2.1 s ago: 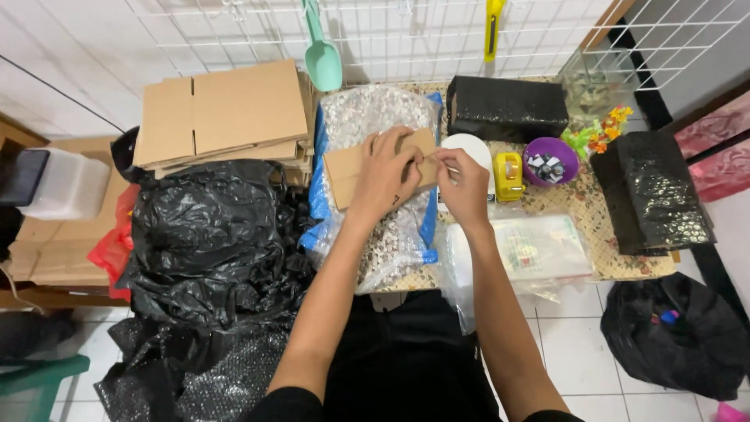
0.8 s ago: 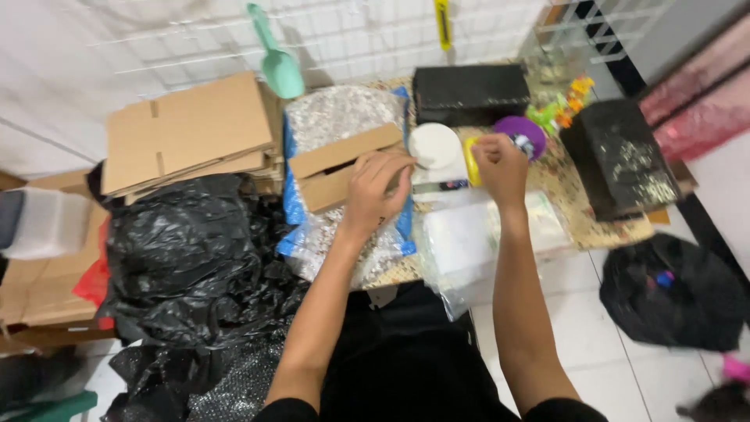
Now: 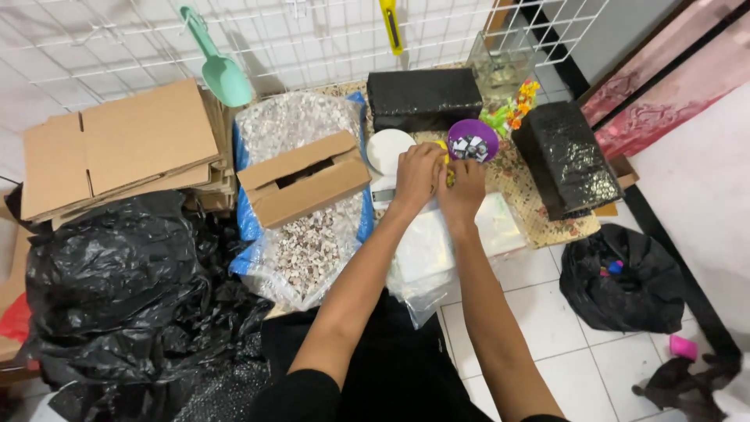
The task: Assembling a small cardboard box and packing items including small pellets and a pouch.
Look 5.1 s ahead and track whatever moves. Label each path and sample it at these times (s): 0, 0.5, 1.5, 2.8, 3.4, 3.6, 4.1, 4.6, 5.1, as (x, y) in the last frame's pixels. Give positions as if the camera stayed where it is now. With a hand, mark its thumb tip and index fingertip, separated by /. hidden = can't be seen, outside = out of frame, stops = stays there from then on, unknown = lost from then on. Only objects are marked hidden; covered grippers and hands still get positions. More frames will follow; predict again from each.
piece of clear tape: hidden hidden hidden hidden hidden hidden hidden (458, 166) (430, 166)
left hand: (438, 162)/(446, 154) (445, 154)/(450, 142) (446, 155)/(453, 146) (441, 155)/(446, 152) (442, 152)/(445, 149) (443, 153)/(446, 148) (444, 153)/(445, 145) (447, 155)/(452, 141) (428, 165)/(428, 162)
right hand: (444, 167)/(448, 170) (445, 167)/(448, 169) (449, 172)/(458, 165) (457, 175)/(458, 165) (449, 177)/(457, 167) (449, 179)/(458, 167) (447, 182)/(453, 168) (461, 171)/(473, 157) (438, 165)/(452, 139)

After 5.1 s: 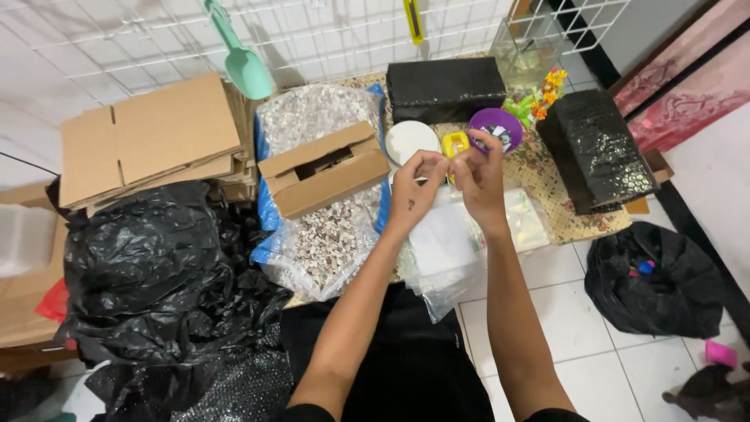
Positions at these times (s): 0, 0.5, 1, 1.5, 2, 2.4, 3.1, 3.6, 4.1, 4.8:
piece of clear tape: (450, 161) (390, 155) (357, 126) (335, 138) (313, 149) (313, 150) hidden hidden hidden hidden
left hand: (448, 159)/(447, 157) (383, 171)/(384, 152) (317, 164)/(310, 143) (313, 154)/(310, 145) (301, 160)/(311, 152) (312, 156)/(309, 162) (301, 156)/(296, 137) (303, 160)/(297, 152) (301, 161)/(297, 162) (301, 161)/(297, 161)
right hand: (458, 159)/(472, 132) (403, 145)/(399, 148) (345, 149)/(363, 118) (349, 150)/(364, 117) (323, 147)/(317, 150) (320, 149)/(317, 151) (337, 138)/(337, 138) (311, 165)/(318, 165) (313, 174)/(322, 171) (310, 175)/(318, 161)

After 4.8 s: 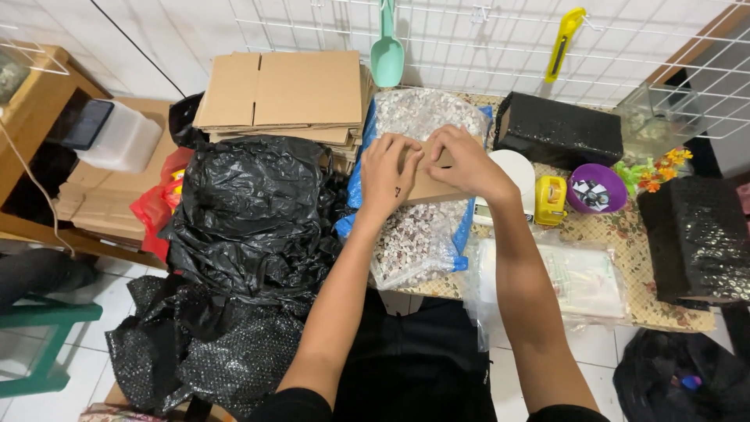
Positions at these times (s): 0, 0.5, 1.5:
left hand: (423, 153)/(418, 152) (423, 153)/(418, 151) (407, 148)/(414, 146)
right hand: (425, 169)/(437, 158) (432, 161)/(438, 146) (467, 158)/(456, 143)

